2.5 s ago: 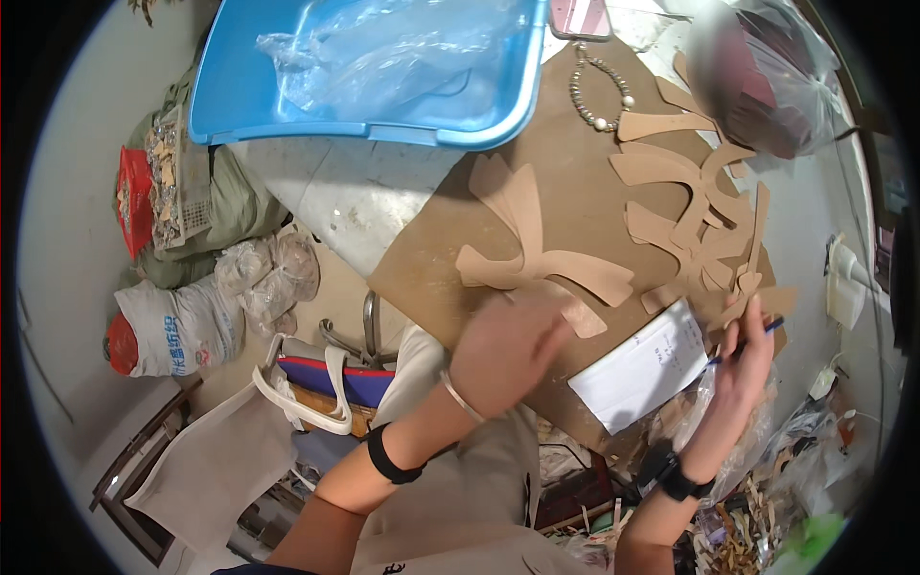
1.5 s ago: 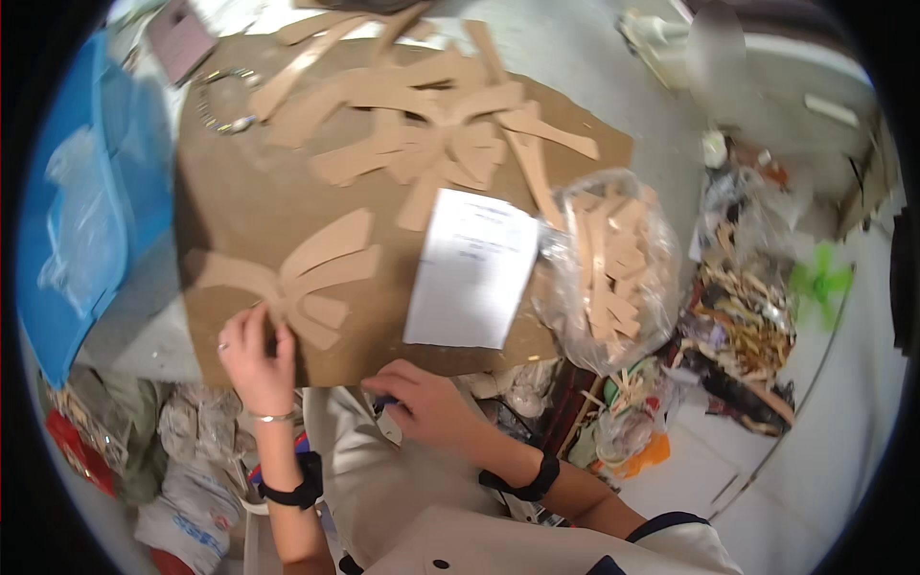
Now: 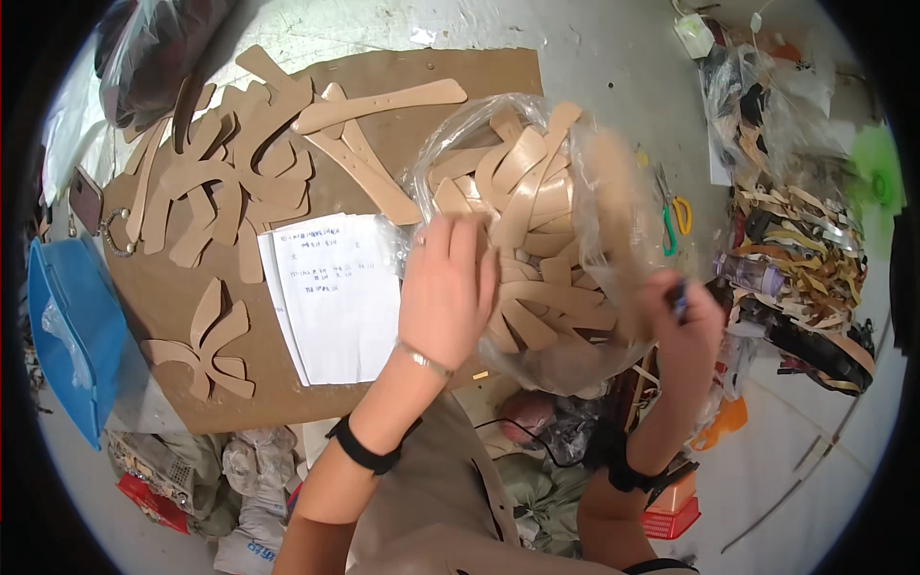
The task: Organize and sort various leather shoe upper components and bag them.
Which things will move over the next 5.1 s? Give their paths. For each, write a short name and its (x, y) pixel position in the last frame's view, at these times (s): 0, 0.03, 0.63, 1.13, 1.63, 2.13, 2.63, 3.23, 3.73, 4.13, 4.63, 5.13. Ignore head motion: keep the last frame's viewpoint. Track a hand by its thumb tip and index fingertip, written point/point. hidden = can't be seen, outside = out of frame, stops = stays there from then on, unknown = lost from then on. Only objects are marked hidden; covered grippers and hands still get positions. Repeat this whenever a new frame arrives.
blue pen: (677, 299) (657, 311) (558, 316) (690, 234) (669, 253) (656, 248) (592, 219) (648, 233) (687, 226) (704, 277) (647, 355) (607, 340)
clear plastic bag of tan leather pieces: (535, 241) (535, 242) (535, 220) (548, 237) (538, 234) (535, 234) (541, 217) (542, 229) (561, 216) (567, 239) (538, 255) (528, 253)
pair of long tan leather straps: (612, 208) (601, 256) (499, 212) (319, 124) stops
long tan leather strap: hidden hidden hidden hidden (531, 175) (416, 177) (341, 138) stops
left hand: (489, 269)/(485, 226) (494, 249)/(488, 205) (503, 289)/(490, 243) (493, 220)/(485, 154) (512, 252)/(544, 215) (419, 160)/(412, 156) (550, 213)/(551, 206) (478, 131)/(487, 120) (444, 88)/(441, 92) (509, 198)/(538, 170) (475, 350)/(505, 331) (457, 328)/(475, 300)
right hand: (659, 283)/(662, 279) (644, 294)/(647, 289) (524, 319)/(531, 289) (673, 220)/(681, 171) (647, 231)/(639, 190) (648, 225)/(638, 182) (593, 225)/(573, 179) (641, 244)/(625, 212) (665, 218)/(665, 158) (683, 262)/(681, 209) (628, 340)/(623, 306) (589, 347)/(595, 327)

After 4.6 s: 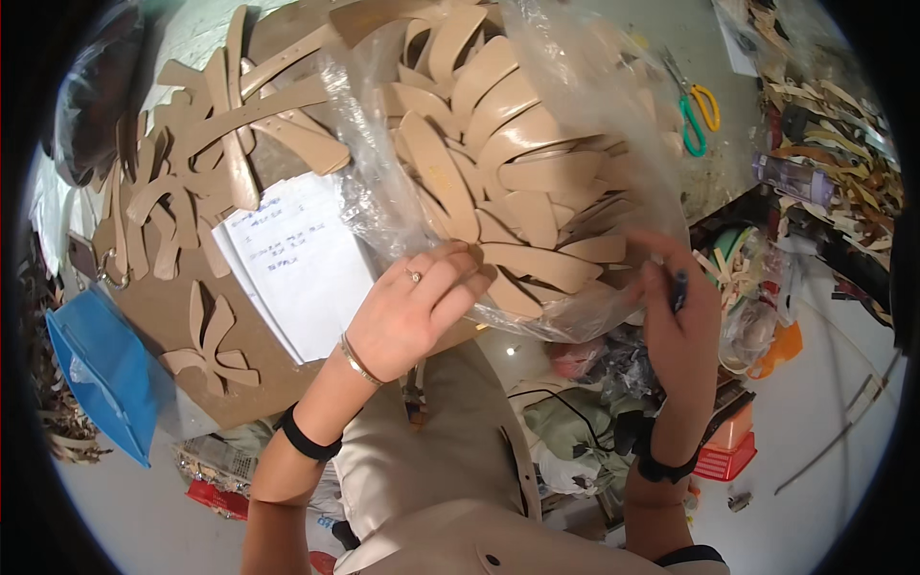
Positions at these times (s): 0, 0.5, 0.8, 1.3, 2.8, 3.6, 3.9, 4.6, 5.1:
blue pen: (678, 290) (628, 269) (633, 269) (675, 262) (758, 170) (757, 177) (781, 187) (777, 209) (656, 131)
clear plastic bag of tan leather pieces: (510, 172) (506, 172) (512, 164) (557, 146) (529, 146) (545, 139) (555, 150) (533, 135) (489, 139)
left hand: (455, 303)/(485, 274) (434, 279)/(444, 242) (437, 276)/(443, 236) (484, 266)/(493, 227) (427, 182)/(472, 158) (516, 66)/(509, 88) (565, 63)/(550, 47) (500, 105)/(496, 102) (468, 183)/(492, 161)
right hand: (652, 270)/(638, 225) (605, 281)/(612, 254) (605, 284)/(617, 261) (636, 269)/(627, 241) (729, 132)/(767, 81) (733, 128)/(775, 87) (772, 139)/(818, 106) (746, 149)/(758, 105) (610, 118)/(610, 84)

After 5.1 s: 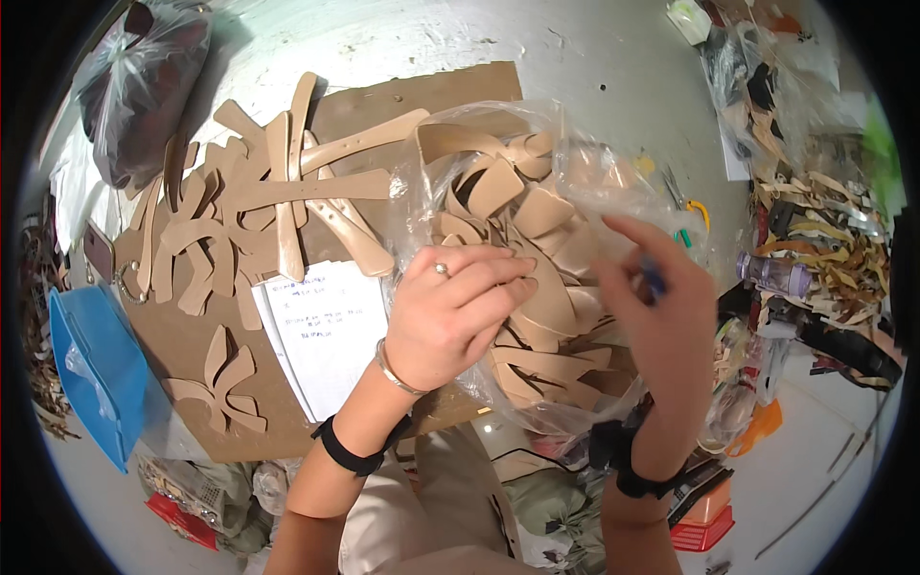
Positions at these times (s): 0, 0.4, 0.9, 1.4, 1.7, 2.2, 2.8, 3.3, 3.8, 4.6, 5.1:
blue pen: (651, 277) (622, 223) (737, 261) (556, 258) (585, 204) (728, 418) (590, 566) (457, 539) (345, 541) (731, 320) (774, 335)
clear plastic bag of tan leather pieces: (525, 273) (525, 273) (544, 275) (549, 269) (549, 269) (549, 269) (549, 269) (549, 269) (549, 269) (550, 274) (560, 288)
branched tan leather shoe upper: hidden hidden hidden (520, 238) (538, 210) (642, 236) (338, 517) (312, 524) (250, 512) (460, 295) (587, 290)
left hand: (501, 303)/(523, 290) (497, 315)/(523, 292) (474, 309)/(490, 285) (461, 308)/(454, 285) (461, 309)/(470, 303) (552, 342)/(570, 250) (239, 534)/(234, 477) (201, 505)/(224, 475) (194, 481)/(192, 469) (481, 288)/(489, 215) (590, 333)/(638, 304)
right hand: (618, 267)/(622, 235) (589, 221)/(592, 221) (693, 223)/(689, 207) (516, 252)/(520, 275) (539, 204)/(549, 209) (770, 287)/(744, 273) (570, 544)/(526, 512) (427, 534)/(400, 524) (324, 533)/(302, 491) (703, 306)/(697, 292) (749, 319)/(742, 316)

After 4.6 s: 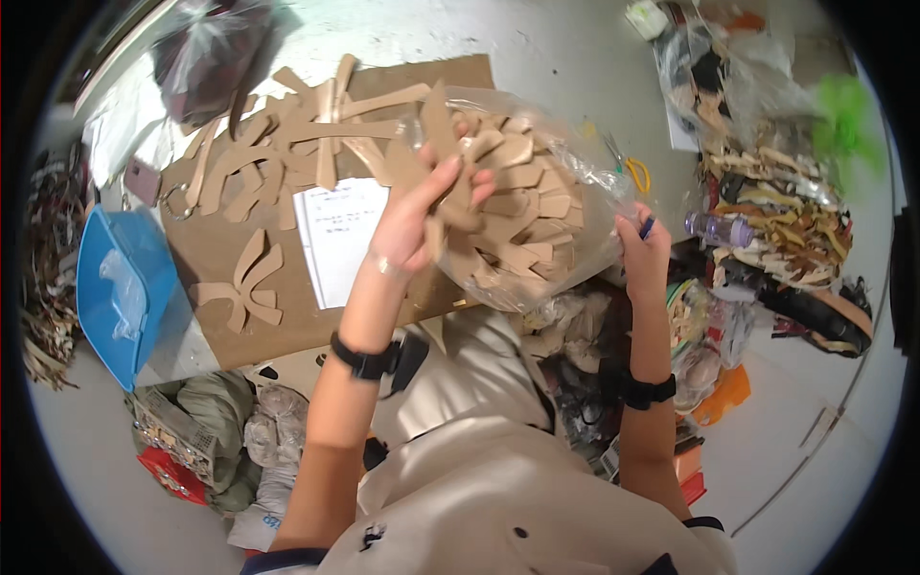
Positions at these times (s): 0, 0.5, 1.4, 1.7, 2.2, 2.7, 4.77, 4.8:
blue pen: (645, 227) (673, 227) (683, 237) (682, 238) (684, 234) (687, 237) (670, 259) (670, 259)
branched tan leather shoe upper: (443, 172) (523, 188) (513, 181) hidden hidden hidden hidden hidden
left hand: (453, 159)/(461, 136) (529, 221)/(558, 197) (535, 217)/(554, 206) (533, 217)/(543, 209) (537, 206)/(540, 192) (525, 256)/(539, 244) (523, 289)/(542, 273) (523, 289)/(541, 271)
right hand: (620, 214)/(616, 207) (646, 211)/(644, 213) (657, 223)/(656, 229) (657, 223)/(656, 230) (660, 223)/(658, 229) (663, 225)/(661, 226) (645, 251)/(645, 246) (644, 250)/(643, 246)

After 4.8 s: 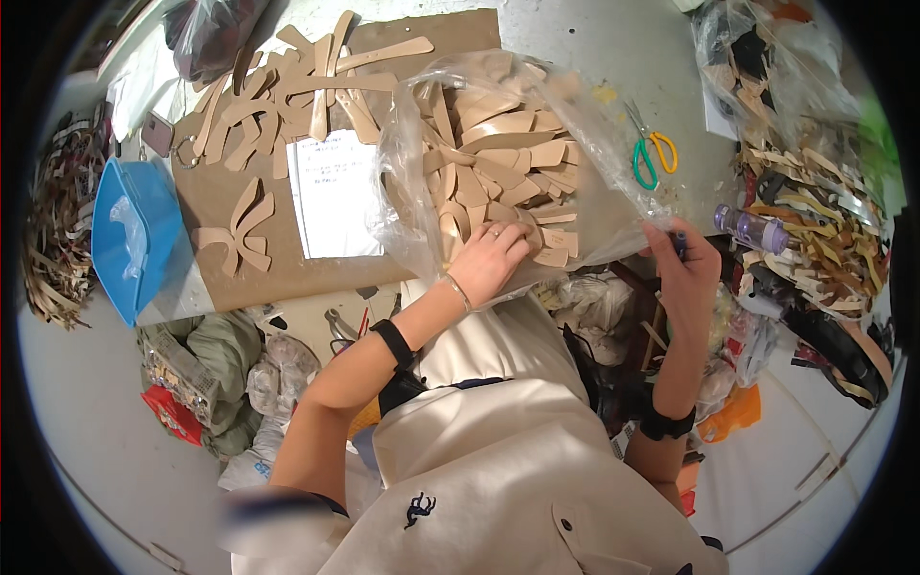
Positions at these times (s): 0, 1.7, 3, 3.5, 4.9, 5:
blue pen: (680, 243) (702, 256) (753, 223) (743, 238) (729, 222) (735, 209)
clear plastic bag of tan leather pieces: (503, 175) (511, 176) (525, 159) (556, 158) (599, 161) (592, 158)
left hand: (515, 259)/(536, 242) (477, 142)/(464, 119) (549, 179)/(551, 174) (533, 203)/(547, 169) (532, 130)/(514, 97) (535, 137)/(521, 107)
right hand: (648, 228)/(649, 223) (670, 239)/(673, 235) (727, 197)/(716, 203) (717, 214)/(708, 215) (717, 188)/(698, 197) (722, 175)/(709, 190)

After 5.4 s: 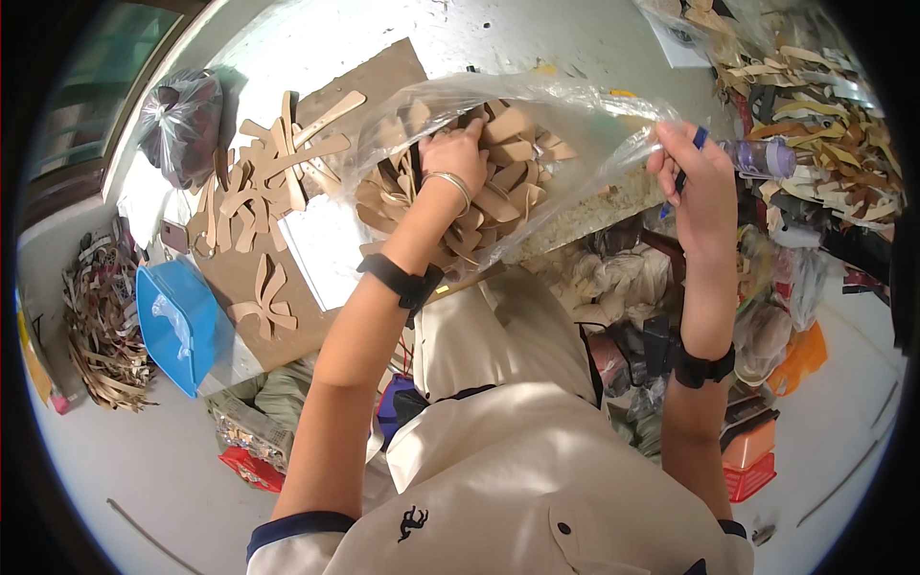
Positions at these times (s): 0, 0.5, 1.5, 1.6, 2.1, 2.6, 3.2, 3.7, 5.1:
blue pen: (689, 161) (688, 177) (646, 160) (642, 159) (666, 128) (678, 123) (664, 136) (661, 149) (667, 141)
clear plastic bag of tan leather pieces: (471, 172) (461, 181) (445, 181) (455, 179) (425, 180) (446, 160) (442, 182) (443, 192) (463, 170)
branched tan leather shoe upper: (496, 151) (495, 158) (365, 276) (373, 258) (446, 186) hidden hidden hidden hidden
branched tan leather upper with yellow label: hidden hidden hidden hidden hidden (461, 131) (398, 199) (389, 217) (434, 186)
left hand: (482, 156)/(475, 128) (497, 170)/(484, 159) (349, 258)/(343, 247) (360, 227)/(357, 219) (491, 178)/(501, 143) (480, 117)/(477, 113) (321, 205)/(347, 189) (295, 249)/(321, 224) (346, 96)/(392, 88)
right hand: (664, 127)/(655, 142) (664, 149)/(651, 161) (585, 126)/(579, 117) (620, 113)/(614, 108) (619, 122)/(609, 121) (629, 116)/(615, 107) (608, 120)/(599, 109) (603, 131)/(588, 120) (611, 125)/(595, 108)

